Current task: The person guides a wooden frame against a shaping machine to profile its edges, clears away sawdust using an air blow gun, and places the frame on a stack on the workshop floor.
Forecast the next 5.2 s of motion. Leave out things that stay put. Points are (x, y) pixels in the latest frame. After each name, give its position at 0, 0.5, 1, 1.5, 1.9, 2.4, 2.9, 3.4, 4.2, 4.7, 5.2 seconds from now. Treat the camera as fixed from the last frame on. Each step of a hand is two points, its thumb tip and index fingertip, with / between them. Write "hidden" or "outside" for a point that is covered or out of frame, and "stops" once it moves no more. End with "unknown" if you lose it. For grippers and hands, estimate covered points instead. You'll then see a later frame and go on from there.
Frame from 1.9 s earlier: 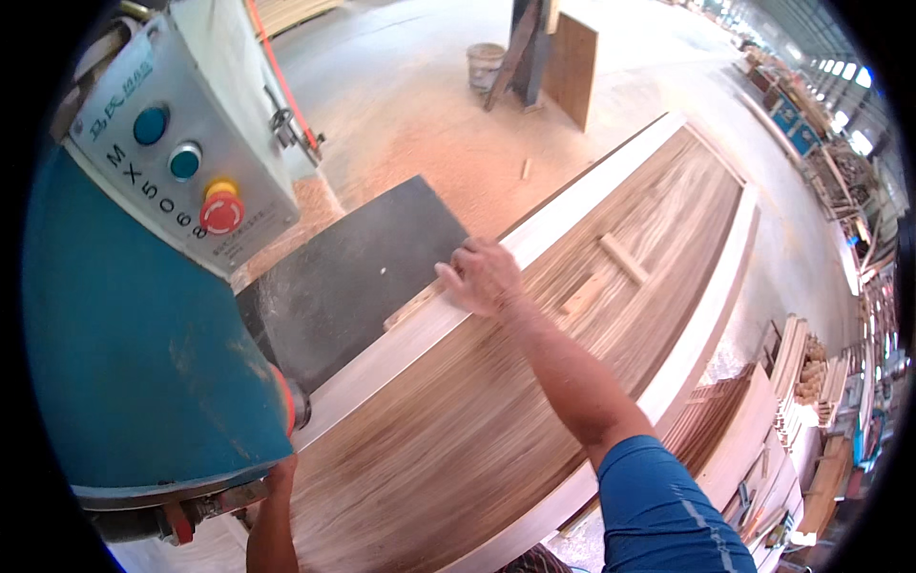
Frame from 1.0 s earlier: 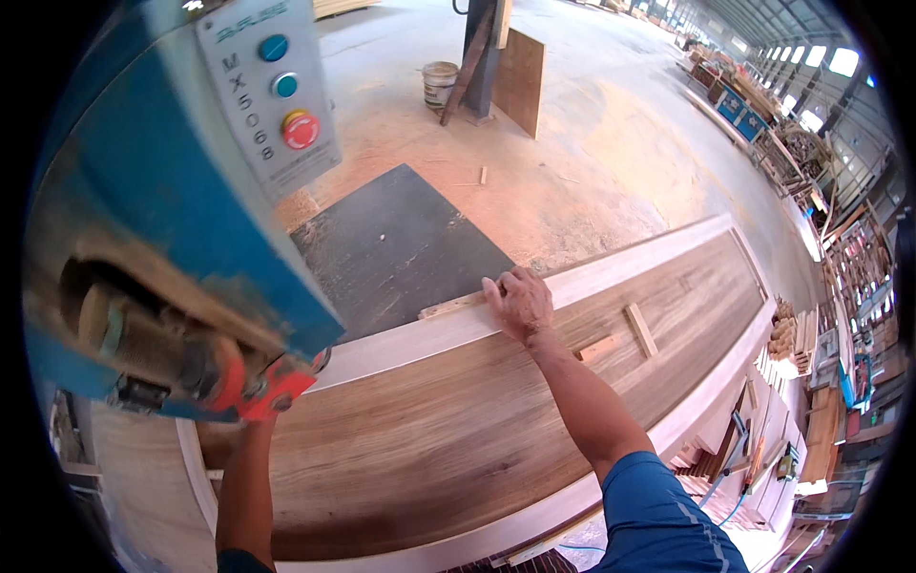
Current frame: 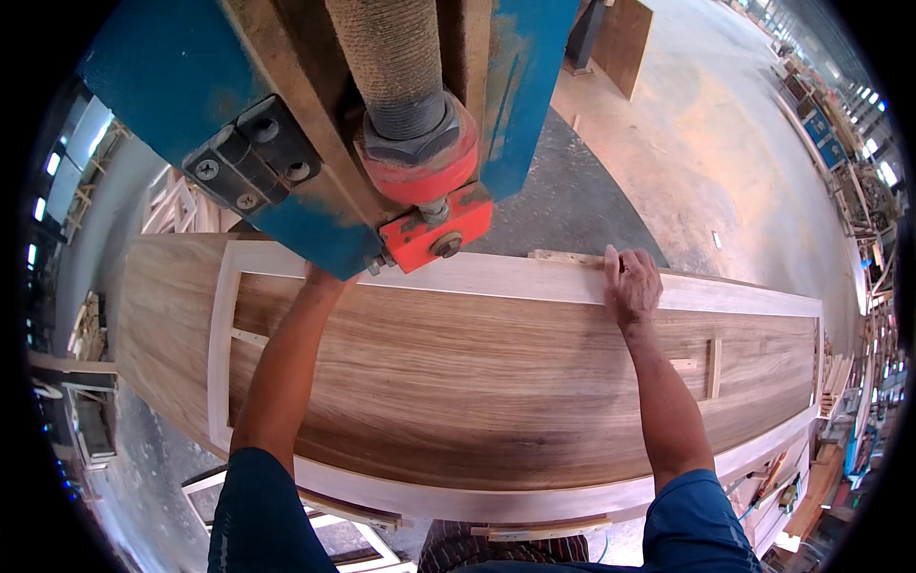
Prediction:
pale rectangular wooden frame: (558, 282) (562, 289) (560, 312) (548, 338) (553, 354) (562, 345) (564, 335) (585, 337) (578, 324) (581, 305) (582, 306)
long brown wooden template board: (522, 380) (538, 391) (549, 411) (557, 426) (560, 437) (576, 427) (569, 422) (562, 426) (577, 408) (584, 406) (586, 410)
left hand: (362, 239)/(353, 229) (358, 273)/(342, 256) (346, 331)/(341, 322) (344, 380)/(342, 385) (354, 405)/(351, 409) (356, 414)/(348, 409) (370, 404)/(363, 408) (389, 445)/(351, 411) (378, 441)/(344, 411) (392, 451)/(344, 415) (399, 454)/(350, 419)
right hand: (612, 250)/(617, 264) (609, 252)/(613, 263) (597, 269)/(603, 279) (582, 285)/(588, 290) (583, 298)/(589, 299) (578, 306)/(586, 304) (590, 293)/(593, 294) (603, 279)/(604, 271) (605, 264)/(604, 263) (603, 255)/(603, 251) (603, 257)/(604, 248)

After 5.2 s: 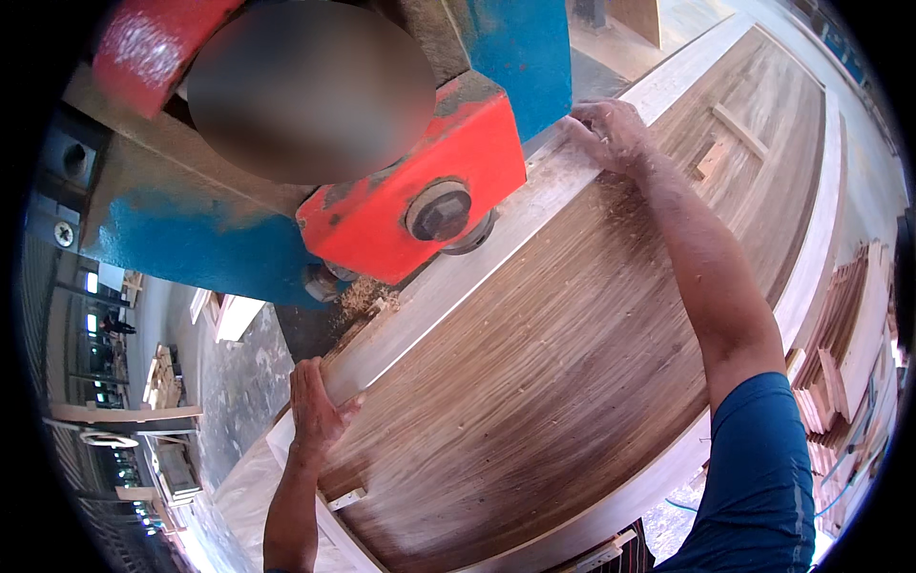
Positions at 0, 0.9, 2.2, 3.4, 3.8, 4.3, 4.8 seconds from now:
long brown wooden template board: (594, 329) (589, 330) (581, 326) (583, 328) (579, 331) (577, 327) (570, 317)
left hand: (369, 401)/(320, 362) (374, 403)/(323, 368) (367, 395)/(315, 356) (362, 382)/(313, 342) (362, 383)/(313, 344) (355, 371)/(312, 328) (350, 349)/(308, 308)
right hand: (561, 121)/(573, 121) (561, 120)/(575, 122) (565, 113)/(577, 116) (571, 114)/(582, 114) (568, 113)/(579, 113) (574, 112)/(587, 116) (590, 120)/(599, 126)

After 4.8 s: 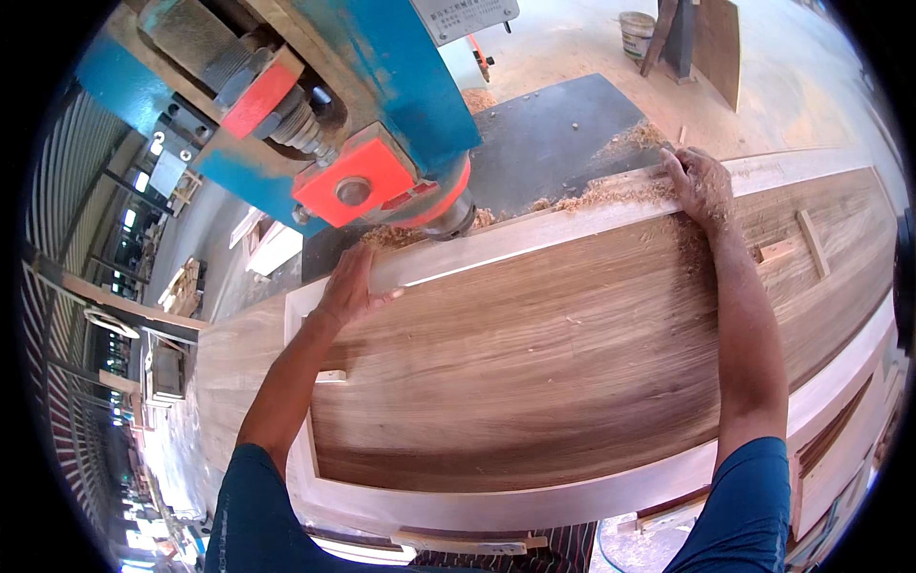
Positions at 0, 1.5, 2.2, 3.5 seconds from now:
pale rectangular wooden frame: (623, 202) (583, 234) (588, 221) (642, 365)
long brown wooden template board: (608, 322) (555, 349) (546, 375) (546, 375)
left hand: (398, 295)/(372, 248) (373, 323)/(351, 277) (307, 416)/(285, 420) (260, 539)/(261, 547)
right hand: (667, 155)/(673, 165) (682, 246)/(698, 221) (773, 378)/(803, 392) unknown

